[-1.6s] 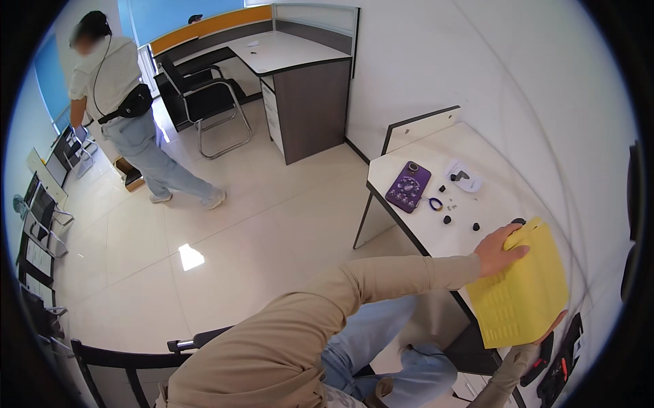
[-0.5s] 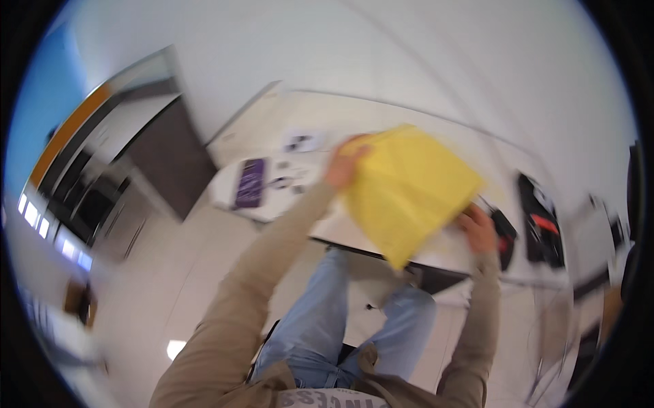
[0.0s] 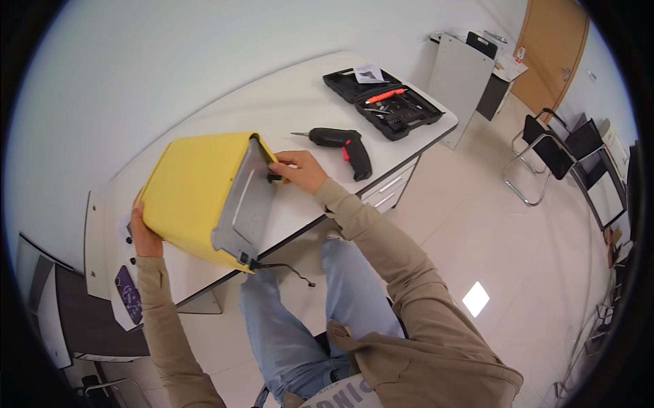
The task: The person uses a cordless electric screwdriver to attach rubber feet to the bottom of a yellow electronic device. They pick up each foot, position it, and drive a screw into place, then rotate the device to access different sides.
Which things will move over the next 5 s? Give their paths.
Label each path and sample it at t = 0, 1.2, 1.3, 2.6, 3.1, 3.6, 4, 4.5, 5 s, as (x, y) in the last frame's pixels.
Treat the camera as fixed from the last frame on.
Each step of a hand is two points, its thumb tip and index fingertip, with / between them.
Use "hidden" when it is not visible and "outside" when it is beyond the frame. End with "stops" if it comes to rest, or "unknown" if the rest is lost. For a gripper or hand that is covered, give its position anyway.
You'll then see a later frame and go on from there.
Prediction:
yellow electronic device with gray panel: (209, 199) (211, 205) (210, 206) (207, 202) (184, 183) (190, 174) (187, 173) (178, 184) (171, 183)
left hand: (135, 202)/(149, 187) (131, 197)/(150, 188) (131, 197)/(150, 188) (141, 187)/(163, 176) (148, 175)/(173, 163) (154, 178)/(179, 164) (151, 183)/(177, 167) (139, 183)/(164, 164) (126, 203)/(149, 182)
right hand: (272, 166)/(269, 163) (285, 196)/(279, 176) (285, 198)/(279, 177) (255, 226)/(262, 176) (214, 176)/(238, 125) (201, 142)/(228, 102) (197, 168)/(225, 108) (197, 212)/(209, 121) (213, 210)/(236, 141)

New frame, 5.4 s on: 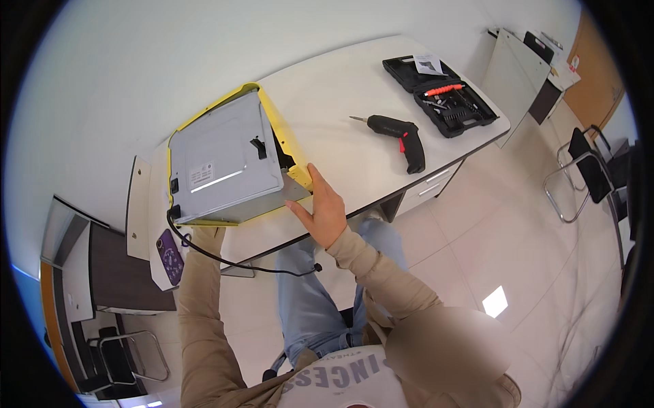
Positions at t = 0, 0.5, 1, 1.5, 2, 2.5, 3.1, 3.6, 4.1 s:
left hand: (177, 173)/(205, 155) (177, 179)/(206, 160) (175, 182)/(205, 162) (173, 183)/(203, 161) (165, 218)/(148, 157) (246, 211)/(221, 163) (249, 197)/(215, 156) (247, 188)/(217, 151) (250, 190)/(215, 152)
right hand: (288, 205)/(314, 164) (296, 200)/(312, 165) (298, 202)/(309, 164) (300, 202)/(312, 167) (300, 203)/(312, 168) (289, 192)/(300, 140) (293, 183)/(288, 144) (294, 174)/(296, 140) (292, 170)/(297, 140)

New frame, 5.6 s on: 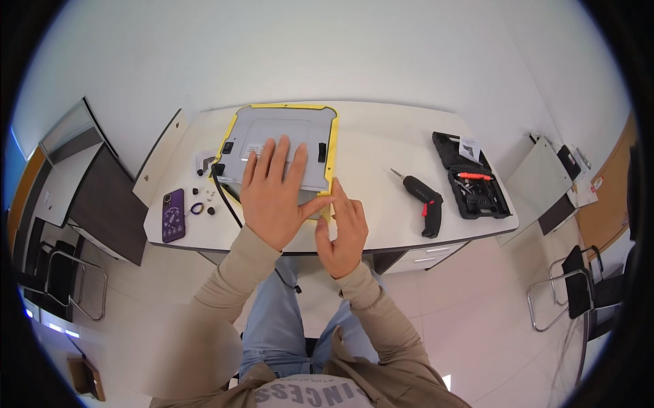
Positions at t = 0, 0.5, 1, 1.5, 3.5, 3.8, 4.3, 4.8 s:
yellow electronic device with gray panel: (279, 158) (280, 159) (292, 158) (291, 157) (298, 152) (289, 158) (297, 145) (298, 148)
left hand: (332, 197)/(300, 147) (332, 197)/(303, 152) (326, 213)/(307, 155) (321, 207)/(306, 159) (338, 198)/(328, 187) (343, 194)/(337, 188) (349, 186)/(342, 189) (354, 191)/(343, 188)
right hand: (324, 215)/(337, 183) (350, 138)/(332, 137) (363, 151)/(352, 146) (360, 156)/(352, 146) (365, 157)/(368, 125) (366, 158)/(375, 130) (223, 182)/(221, 181) (234, 191)/(234, 190)

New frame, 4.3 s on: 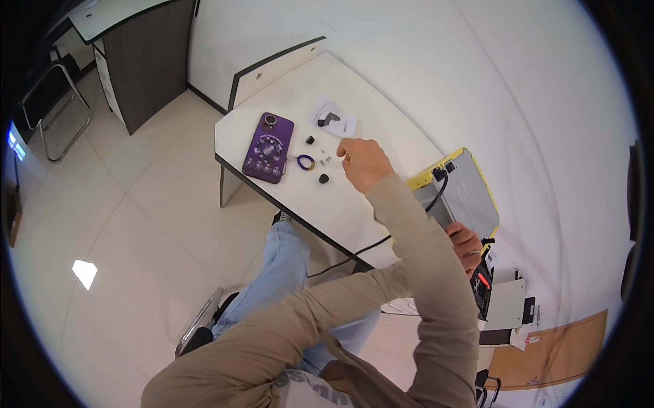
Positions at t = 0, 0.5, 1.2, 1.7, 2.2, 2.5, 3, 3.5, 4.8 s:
small silver screw: hidden hidden hidden (481, 254) (466, 245) (467, 250) (468, 248) (467, 249) hidden
left hand: (471, 258)/(472, 260) (470, 262)/(471, 259) (456, 253)/(463, 247) (458, 256)/(462, 250) (457, 255)/(460, 249) (456, 256)/(463, 250) (458, 258)/(461, 251) (459, 259)/(464, 249) (456, 254)/(467, 246)
right hand: (350, 158)/(345, 154) (329, 161)/(328, 160) (304, 137)/(306, 129) (479, 257)/(485, 254) (465, 253)/(468, 248) (467, 254)/(471, 251) (468, 257)/(473, 251) (466, 258)/(470, 250) (483, 274)/(488, 267)

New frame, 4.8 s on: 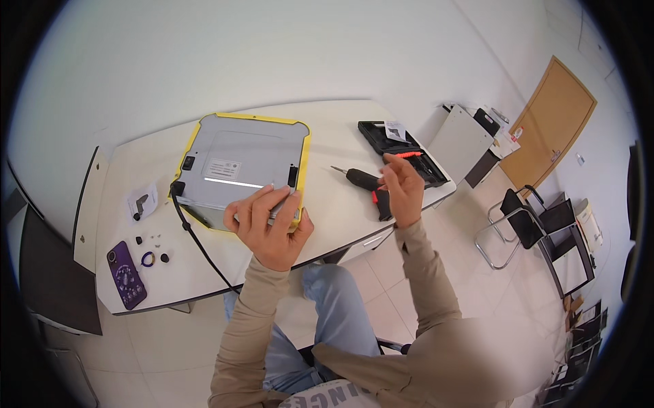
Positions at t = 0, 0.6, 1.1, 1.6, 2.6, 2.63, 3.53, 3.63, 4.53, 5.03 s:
black and red cordless screwdriver: (372, 186) (374, 186) (403, 175) (407, 172) (400, 165) (400, 165) (395, 154) (394, 153) (376, 139) (374, 136)
right hand: (382, 171)/(384, 157) (371, 195)/(387, 183) (403, 191)/(400, 181) (416, 197)/(408, 162) (418, 189)/(407, 160) (418, 188)/(408, 159) (419, 176)/(409, 143) (419, 176)/(408, 143) (413, 159)/(394, 129) (412, 154)/(397, 127)

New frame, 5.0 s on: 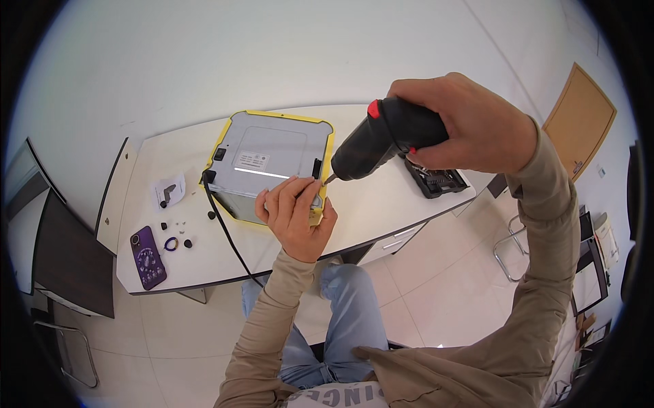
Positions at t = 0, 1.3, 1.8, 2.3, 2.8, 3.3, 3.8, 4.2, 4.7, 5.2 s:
yellow electronic device with gray panel: (271, 164) (270, 165) (271, 164) (271, 164) (271, 164) (270, 164) (269, 166) (291, 171) (293, 177) (294, 181)
black and red cordless screwdriver: (389, 133) (406, 130) (400, 132) (395, 139) (384, 145) (395, 143) (413, 168) (374, 182) (363, 192) (372, 199)
left hand: (324, 203)/(317, 185) (327, 200)/(322, 182) (327, 200)/(321, 181) (325, 202)/(322, 182) (325, 200)/(316, 181) (325, 200)/(324, 182) (326, 195)/(317, 177) (313, 189)/(305, 172) (304, 192)/(298, 173) (323, 229)/(315, 208)
right hand: (423, 149)/(410, 124) (429, 149)/(417, 125) (426, 153)/(408, 126) (424, 157)/(409, 128) (418, 158)/(398, 130) (425, 158)/(411, 133) (411, 185)/(420, 163) (373, 198)/(380, 178) (367, 210)/(364, 188) (389, 213)/(392, 186)

